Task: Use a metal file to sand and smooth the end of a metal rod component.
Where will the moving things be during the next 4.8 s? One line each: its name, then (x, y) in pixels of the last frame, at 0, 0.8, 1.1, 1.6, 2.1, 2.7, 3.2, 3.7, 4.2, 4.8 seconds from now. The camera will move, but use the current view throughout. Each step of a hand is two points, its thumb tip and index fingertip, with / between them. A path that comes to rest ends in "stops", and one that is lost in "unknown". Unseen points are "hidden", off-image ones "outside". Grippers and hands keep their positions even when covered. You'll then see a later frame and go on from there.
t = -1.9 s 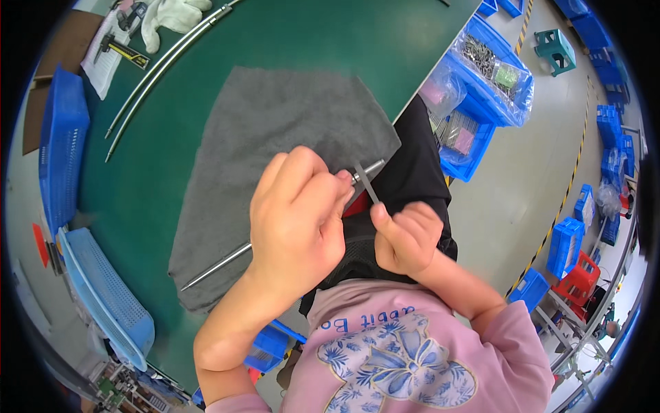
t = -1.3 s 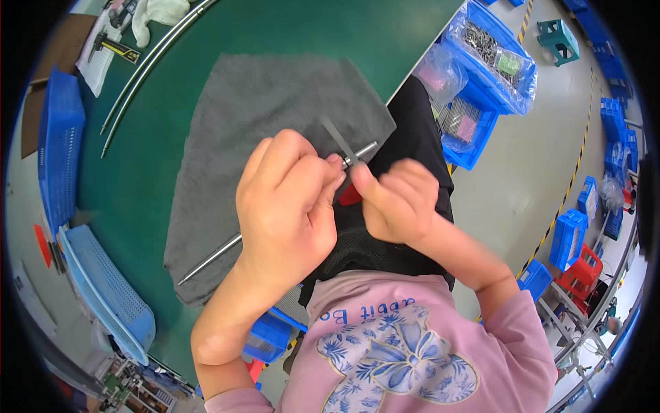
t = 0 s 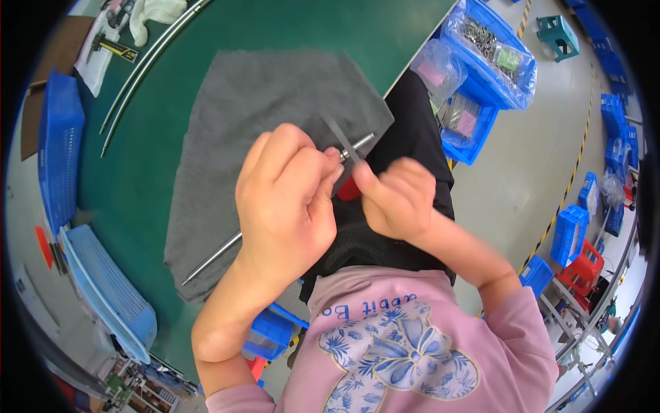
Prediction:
shiny metal rod with stepped ends: (235, 239) (233, 242) (234, 243) (233, 244) (233, 251) (230, 256) (228, 256) (231, 251) (232, 235) (232, 246)
flat metal file: (345, 144) (341, 137) (322, 120) (321, 125) (339, 155) (373, 191) (371, 180) (425, 119) (365, 86) (421, 87)
grey cloth: (253, 126) (253, 126) (253, 126) (253, 126) (253, 126) (253, 126) (253, 126) (253, 126) (232, 126) (241, 124)
left hand: (333, 168)/(324, 173) (329, 165)/(322, 171) (327, 164)/(319, 172) (325, 163)/(317, 168) (322, 165)/(314, 171) (317, 169)/(312, 170) (315, 170)/(315, 166) (321, 167)/(321, 163) (318, 146)/(310, 147) (319, 156)/(309, 157)
right hand: (368, 175)/(353, 157) (366, 171)/(349, 155) (361, 166)/(337, 141) (362, 176)/(338, 152) (357, 172)/(348, 162) (388, 195)/(380, 199) (393, 214)/(382, 194) (391, 156)/(404, 123) (338, 140)/(349, 136) (388, 120)/(396, 126)

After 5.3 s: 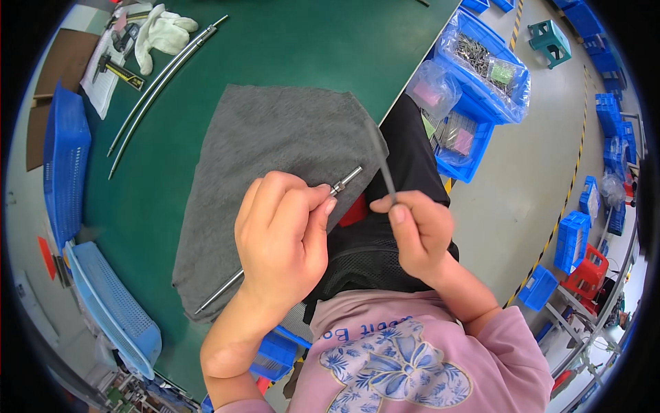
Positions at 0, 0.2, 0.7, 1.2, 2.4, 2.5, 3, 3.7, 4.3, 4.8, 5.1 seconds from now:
flat metal file: (385, 168) (366, 187) (359, 185) (352, 188) (352, 194) (338, 178) (332, 176) (324, 170) (398, 149) (400, 144) (389, 135)
right hand: (393, 205)/(379, 202) (378, 222)/(366, 218) (370, 222)/(361, 219) (364, 222)/(358, 222) (363, 221)/(364, 213) (359, 215)/(361, 207) (362, 215)/(362, 204) (358, 211)/(359, 190) (395, 203)/(392, 178) (397, 183)/(393, 176) (358, 179)/(360, 177)

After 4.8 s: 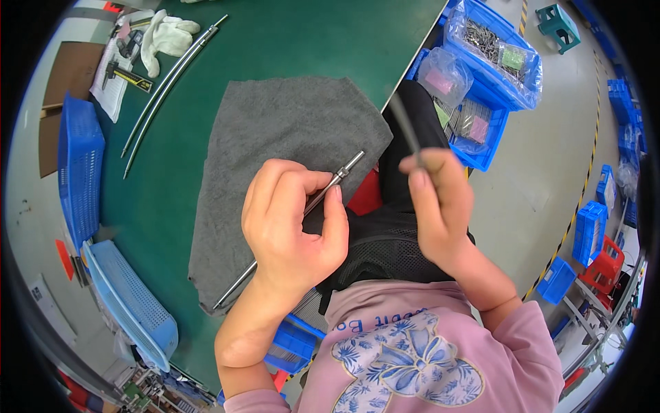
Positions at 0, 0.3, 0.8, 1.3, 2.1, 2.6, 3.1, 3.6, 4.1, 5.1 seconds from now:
shiny metal rod with stepped ends: (251, 268) (252, 266) (253, 266) (249, 279) (239, 297) (237, 296) (227, 295) (227, 288) (105, 316) (289, 209)
flat metal file: (407, 131) (394, 122) (433, 103) (418, 134) (480, 168) (469, 166) (458, 150) (437, 136) (308, 172) (386, 110)
grey cloth: (266, 148) (263, 150) (278, 163) stops
left hand: (327, 191)/(323, 185) (328, 189)/(324, 187) (331, 186)/(325, 190) (344, 208)/(339, 204) (363, 256)/(355, 262) (359, 254)/(355, 263) (357, 253)/(354, 253) (348, 247)/(354, 242) unknown
right hand: (406, 171)/(402, 163) (364, 167)/(367, 165) (404, 131)/(398, 124) (387, 177)/(384, 161) (424, 240)/(425, 217) (424, 243)/(424, 220) (422, 233)/(418, 210) (411, 209)/(408, 208) (319, 211)/(309, 217) (373, 145)/(370, 154)

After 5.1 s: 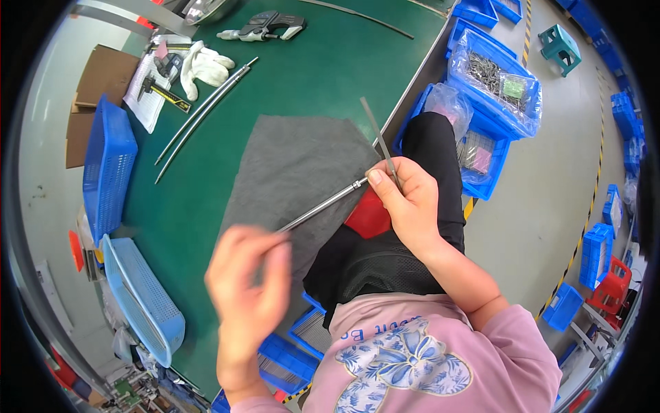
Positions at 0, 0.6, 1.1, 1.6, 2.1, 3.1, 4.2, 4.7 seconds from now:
shiny metal rod with stepped ends: (299, 221) (260, 247) (268, 246) (269, 250) (268, 251) (268, 258) stops
flat metal file: (382, 142) (365, 188) (363, 182) (358, 180) (360, 181) (372, 199) (387, 130) (389, 174)
left hand: (278, 248)/(276, 243) (345, 200)/(341, 192) (348, 195)/(342, 200) (346, 194)/(340, 201) (346, 194)/(339, 199) (340, 194)/(335, 200) (340, 202)/(339, 200) (342, 197)/(341, 192)
right hand: (371, 172)/(368, 180) (377, 214)/(369, 219) (371, 208)/(371, 216) (371, 204)/(367, 217) (369, 203)/(368, 222) (389, 225)/(388, 241) (408, 167)/(405, 143) (404, 204)/(398, 170)

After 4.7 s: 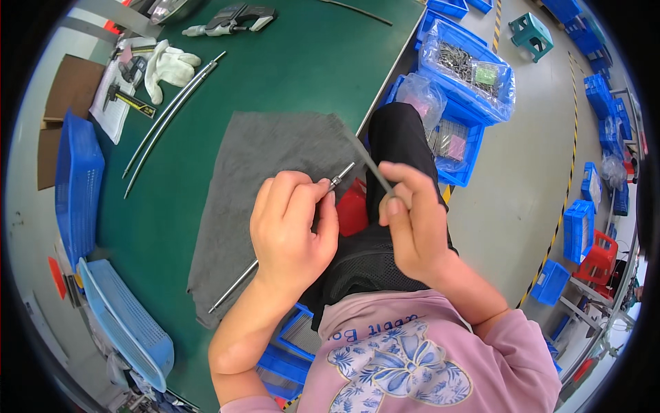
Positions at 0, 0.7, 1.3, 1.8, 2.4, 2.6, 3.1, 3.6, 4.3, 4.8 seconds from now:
flat metal file: (372, 167) (339, 178) (328, 173) (346, 194) (346, 192) (344, 190) (313, 172) (334, 178) (341, 185) (330, 169)
left hand: (325, 195)/(324, 190) (326, 195)/(322, 194) (325, 195)/(321, 199) (324, 196)/(319, 202) (328, 199)/(324, 203) (327, 197)/(323, 203) (316, 199)/(313, 205) (326, 197)/(323, 201) stops
right hand: (390, 197)/(382, 162) (378, 218)/(354, 188) (374, 221)/(346, 187) (382, 227)/(356, 197) (379, 233)/(356, 200) (376, 229)/(352, 194) (360, 227)/(337, 190) (376, 227)/(349, 194) (375, 233)/(350, 198) (360, 220)/(340, 188)

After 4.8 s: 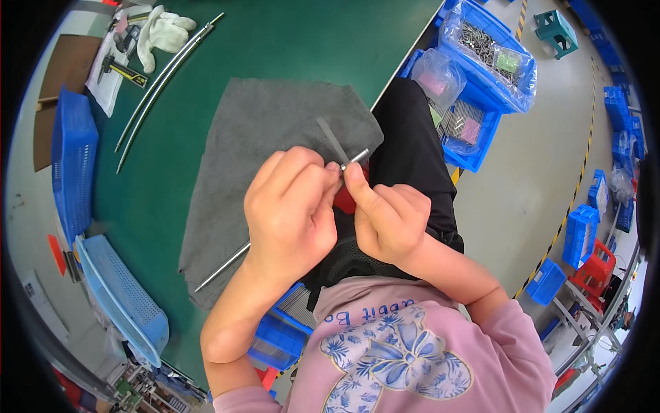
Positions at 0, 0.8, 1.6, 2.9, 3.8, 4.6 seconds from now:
flat metal file: (337, 147) (338, 151) (337, 148) (363, 189) (342, 165) (354, 182)
right hand: (366, 204)/(347, 169) (383, 202)/(360, 172) (394, 216)/(362, 175) (384, 212)/(366, 189) (373, 211)/(351, 179) (383, 222)/(361, 190)

